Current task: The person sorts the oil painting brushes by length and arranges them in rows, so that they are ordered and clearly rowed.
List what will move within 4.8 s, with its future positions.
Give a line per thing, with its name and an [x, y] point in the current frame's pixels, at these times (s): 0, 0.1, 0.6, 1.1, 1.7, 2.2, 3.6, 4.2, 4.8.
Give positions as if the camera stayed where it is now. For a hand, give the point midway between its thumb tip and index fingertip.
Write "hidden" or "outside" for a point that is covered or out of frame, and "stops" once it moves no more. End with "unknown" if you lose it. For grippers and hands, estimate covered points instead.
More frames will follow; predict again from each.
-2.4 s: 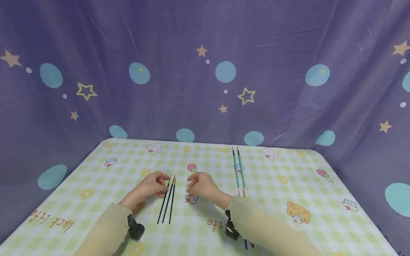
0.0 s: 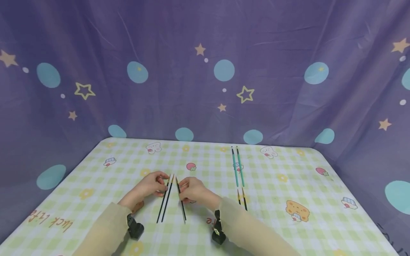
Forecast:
black-handled paintbrush: [181, 198] [182, 197] [194, 195] [205, 190] [223, 194] [239, 200] [252, 214] stops
right hand: [174, 193] [175, 192] [187, 187] [199, 182] [216, 184] [233, 190] [247, 207] [247, 206] [223, 194]

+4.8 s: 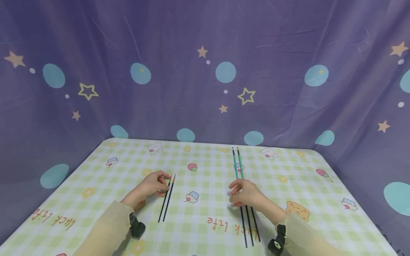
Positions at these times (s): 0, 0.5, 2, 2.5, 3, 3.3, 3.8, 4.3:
black-handled paintbrush: [169, 198] [169, 198] [170, 198] [173, 199] [174, 201] [174, 201] [188, 201] [205, 199]
right hand: [224, 194] [196, 191] [166, 192] [168, 192] [168, 194] [168, 194] [181, 193] [198, 190]

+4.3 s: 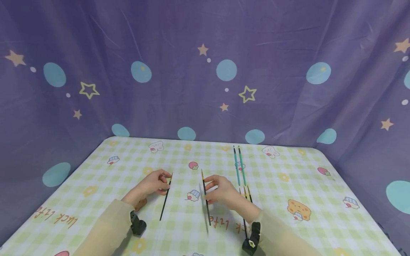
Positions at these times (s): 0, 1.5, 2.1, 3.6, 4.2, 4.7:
black-handled paintbrush: [206, 198] [251, 199] [261, 205] [262, 212] stops
black-handled paintbrush: [167, 196] [166, 197] [166, 196] [194, 198] [221, 209] [232, 214]
left hand: [166, 181] [168, 182] [167, 182] [192, 182] [218, 194] [228, 197]
right hand: [199, 189] [243, 189] [253, 196] [254, 205] stops

